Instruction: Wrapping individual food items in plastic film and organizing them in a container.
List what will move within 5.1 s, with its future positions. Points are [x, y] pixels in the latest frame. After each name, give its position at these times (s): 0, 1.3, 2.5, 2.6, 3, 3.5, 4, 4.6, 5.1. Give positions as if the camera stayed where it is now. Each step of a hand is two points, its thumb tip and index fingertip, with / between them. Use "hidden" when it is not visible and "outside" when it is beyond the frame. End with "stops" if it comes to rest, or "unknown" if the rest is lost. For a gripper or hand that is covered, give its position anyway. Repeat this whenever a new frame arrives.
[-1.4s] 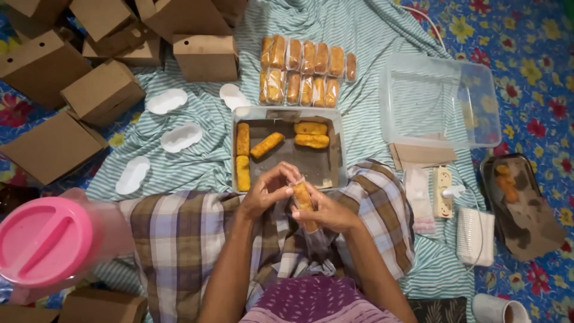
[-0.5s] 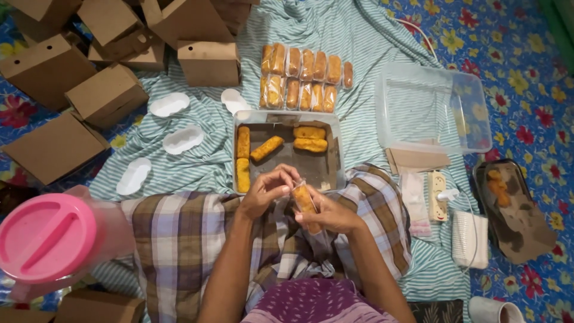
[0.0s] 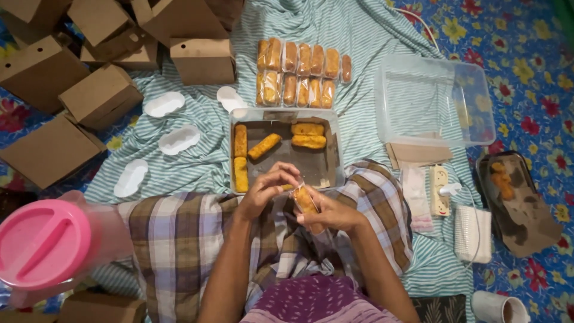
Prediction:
left hand: [283, 190]/[297, 187] [297, 199]/[301, 190] [299, 194]/[303, 183] [298, 194]/[300, 187] [298, 190]/[299, 184] stops
right hand: [298, 222]/[289, 191] [306, 233]/[289, 207] [301, 216]/[292, 183] [300, 217]/[291, 187] stops

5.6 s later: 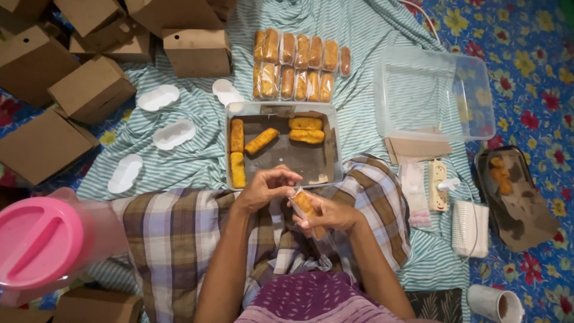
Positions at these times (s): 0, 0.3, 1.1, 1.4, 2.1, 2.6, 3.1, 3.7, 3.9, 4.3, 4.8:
golden breaded roll in clear plastic wrapper: [308, 209] [306, 213] [306, 207] [305, 209] [324, 166] [344, 160] [343, 161] [338, 164] stops
left hand: [296, 193]/[300, 178] [298, 196]/[300, 190] [291, 176]/[296, 172] [299, 190]/[304, 184] [304, 188]/[301, 177] [292, 171]/[290, 171] [306, 187]/[305, 181] [309, 192]/[308, 176] [310, 192]/[309, 176] [311, 195]/[312, 172] [313, 199]/[316, 170]
right hand: [303, 224]/[289, 201] [300, 228]/[286, 207] [300, 223]/[286, 199] [299, 225]/[285, 200] [326, 157]/[325, 146] [348, 151]/[348, 148] [346, 154]/[347, 152] [342, 156]/[345, 153] [340, 159]/[346, 153] [338, 162]/[345, 156] [336, 163]/[345, 156]

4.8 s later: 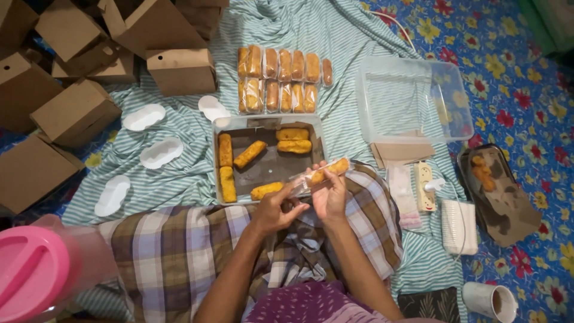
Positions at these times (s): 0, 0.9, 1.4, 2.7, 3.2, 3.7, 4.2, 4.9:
left hand: [305, 206]/[306, 177] [306, 205]/[310, 180] [306, 205]/[309, 187] [302, 195]/[292, 177] [301, 193]/[301, 186] [292, 189]/[294, 173] [299, 191]/[296, 180] [292, 187]/[291, 185]
right hand: [325, 169]/[333, 161] [318, 172]/[334, 161] [317, 174]/[331, 162] [312, 178]/[332, 165] [310, 177]/[329, 164] [314, 177]/[325, 163] [312, 180]/[325, 164] [310, 181]/[322, 160]

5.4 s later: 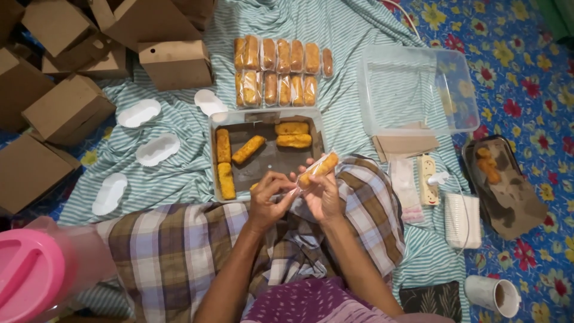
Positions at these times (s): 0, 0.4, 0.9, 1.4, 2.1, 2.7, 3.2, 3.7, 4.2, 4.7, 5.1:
right hand: [310, 177]/[323, 155] [311, 176]/[324, 156] [310, 174]/[324, 158] [306, 176]/[324, 156] [305, 175]/[322, 156] [303, 174]/[321, 152] [304, 173]/[321, 153] [310, 171]/[325, 157] [315, 168]/[325, 153] [322, 159]/[318, 154] [318, 162]/[312, 156]

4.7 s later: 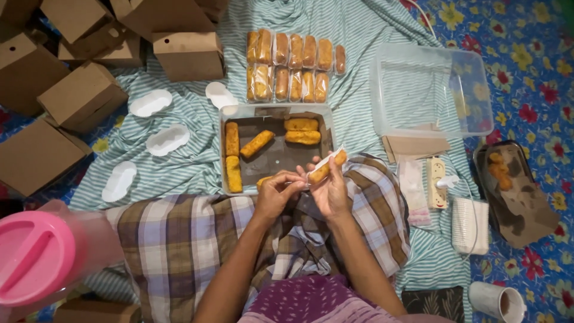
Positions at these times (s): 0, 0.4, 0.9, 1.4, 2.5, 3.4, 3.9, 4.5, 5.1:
left hand: [305, 183]/[304, 179] [305, 185]/[301, 176] [305, 187]/[303, 181] [303, 189]/[301, 178] [287, 181]/[292, 178] [300, 195]/[310, 183] [304, 197]/[313, 183] [308, 196]/[316, 185] [307, 197]/[312, 180]
right hand: [332, 158]/[328, 152] [327, 160]/[322, 154] [330, 161]/[325, 155] [332, 167]/[331, 155] stops

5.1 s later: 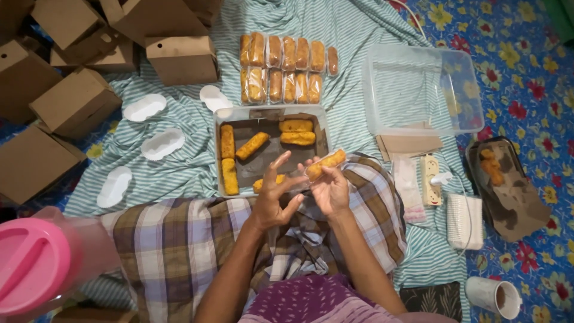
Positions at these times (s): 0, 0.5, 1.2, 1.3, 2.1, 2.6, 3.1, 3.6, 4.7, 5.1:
left hand: [303, 195]/[307, 179] [308, 200]/[310, 176] [306, 191]/[304, 176] [302, 186]/[302, 176] [299, 189]/[297, 177] [298, 190]/[297, 179] [298, 186]/[297, 173] [304, 183]/[304, 167] [301, 182]/[302, 170] [303, 186]/[303, 172]
right hand: [324, 166]/[320, 157] [314, 181]/[329, 156] [306, 182]/[326, 159] [304, 184]/[326, 160] [305, 181]/[312, 158] [310, 172]/[316, 153] [310, 167]/[312, 149] [303, 173]/[314, 150] stops

